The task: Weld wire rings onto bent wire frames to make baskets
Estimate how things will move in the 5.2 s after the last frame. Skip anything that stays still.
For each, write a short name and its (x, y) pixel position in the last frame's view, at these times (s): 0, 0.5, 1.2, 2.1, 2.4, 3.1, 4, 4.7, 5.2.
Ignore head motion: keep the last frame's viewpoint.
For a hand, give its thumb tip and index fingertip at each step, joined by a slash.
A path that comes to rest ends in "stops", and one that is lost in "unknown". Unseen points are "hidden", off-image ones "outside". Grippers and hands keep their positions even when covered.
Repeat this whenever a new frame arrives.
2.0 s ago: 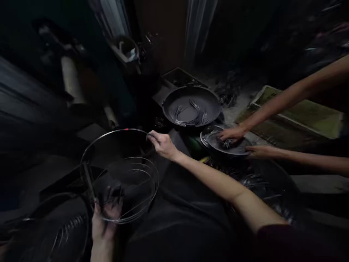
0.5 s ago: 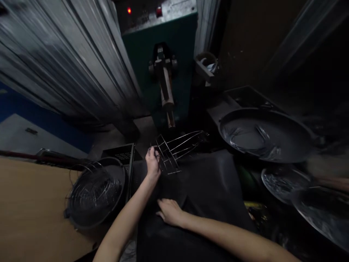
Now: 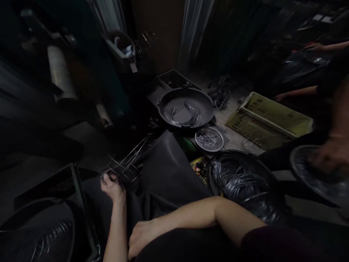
round wire basket frame: (127, 162) (127, 159) (128, 155) (126, 153) (125, 153) (122, 153) (126, 152) (114, 154) (115, 153)

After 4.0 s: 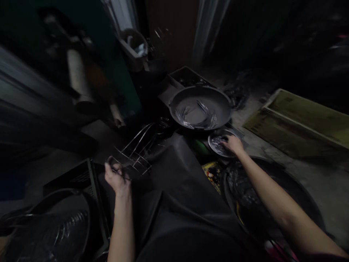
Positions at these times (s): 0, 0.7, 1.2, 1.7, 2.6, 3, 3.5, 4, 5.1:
round wire basket frame: (135, 153) (123, 154) (124, 153) (126, 154) (108, 155) stops
left hand: (105, 163)/(111, 161) (93, 165)/(101, 166) (93, 165)/(100, 166) (93, 162)/(103, 164) (79, 165)/(91, 166) (78, 163)/(91, 164) (77, 160)/(91, 162) (74, 158)/(88, 160) (80, 161)/(91, 163)
right hand: (220, 140)/(222, 137) (193, 117)/(193, 116) (218, 142)/(220, 139) (210, 131)/(208, 130) (123, 136)/(129, 136) (114, 138)/(123, 136) (112, 137)/(120, 136) (115, 135)/(122, 133) (100, 168)/(106, 164)

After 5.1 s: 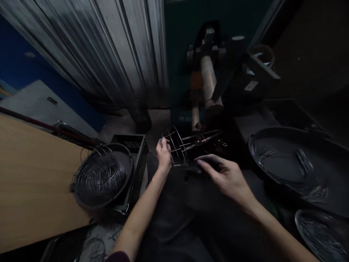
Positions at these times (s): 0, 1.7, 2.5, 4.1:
round wire basket frame: (183, 146) (183, 152) (182, 146) (181, 154)
left hand: (165, 137)/(168, 144) (165, 145)/(168, 150) (163, 142)/(168, 148) (162, 144)/(167, 152)

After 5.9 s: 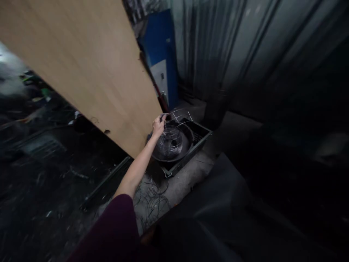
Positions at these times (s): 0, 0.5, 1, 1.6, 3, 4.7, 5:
round wire basket frame: (177, 122) (339, 243) (322, 228) outside outside hidden (328, 177)
left hand: (164, 114)/(167, 114) (318, 203)/(304, 201) (300, 189)/(291, 184) outside (318, 203)/(340, 174) unknown

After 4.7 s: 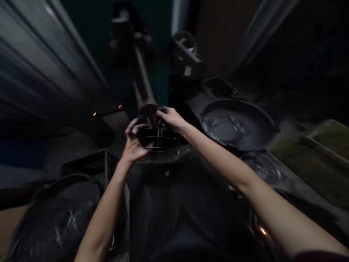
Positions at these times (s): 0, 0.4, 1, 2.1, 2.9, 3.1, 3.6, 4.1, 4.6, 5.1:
round wire basket frame: hidden (159, 145) (159, 145) (163, 144) (158, 143) (158, 145) (186, 167) (189, 193) (184, 191) (184, 193)
curved wire piece: hidden hidden (266, 124) (164, 121) hidden hidden hidden hidden hidden hidden
right hand: (159, 109)/(161, 112) (234, 142)/(232, 139) (261, 89)/(269, 97) (158, 114)/(162, 113) (150, 113)/(156, 114) (151, 109)/(157, 111) (206, 137)/(206, 134) (177, 150)/(177, 148) (177, 147)/(176, 137) (178, 135)/(180, 133)

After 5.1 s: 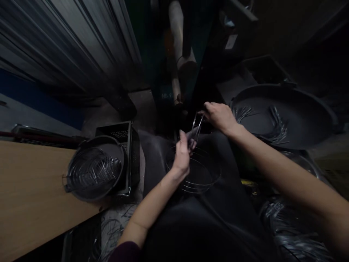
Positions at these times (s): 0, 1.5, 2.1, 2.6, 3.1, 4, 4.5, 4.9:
round wire basket frame: (196, 164) (194, 138) (186, 114) (180, 113) (182, 114) (177, 114) (183, 118) (193, 126)
left hand: (185, 131)/(199, 131) (180, 144)/(184, 123) (174, 124)/(171, 107) (171, 118)/(168, 99) (168, 117)/(163, 99) (164, 116)/(156, 99) (170, 124)/(162, 104) (182, 124)/(186, 122)
right hand: (201, 111)/(203, 110) (191, 111)/(196, 114) (181, 89)/(188, 93) (177, 89)/(189, 93) (182, 78)/(191, 85) (177, 89)/(185, 91) unknown

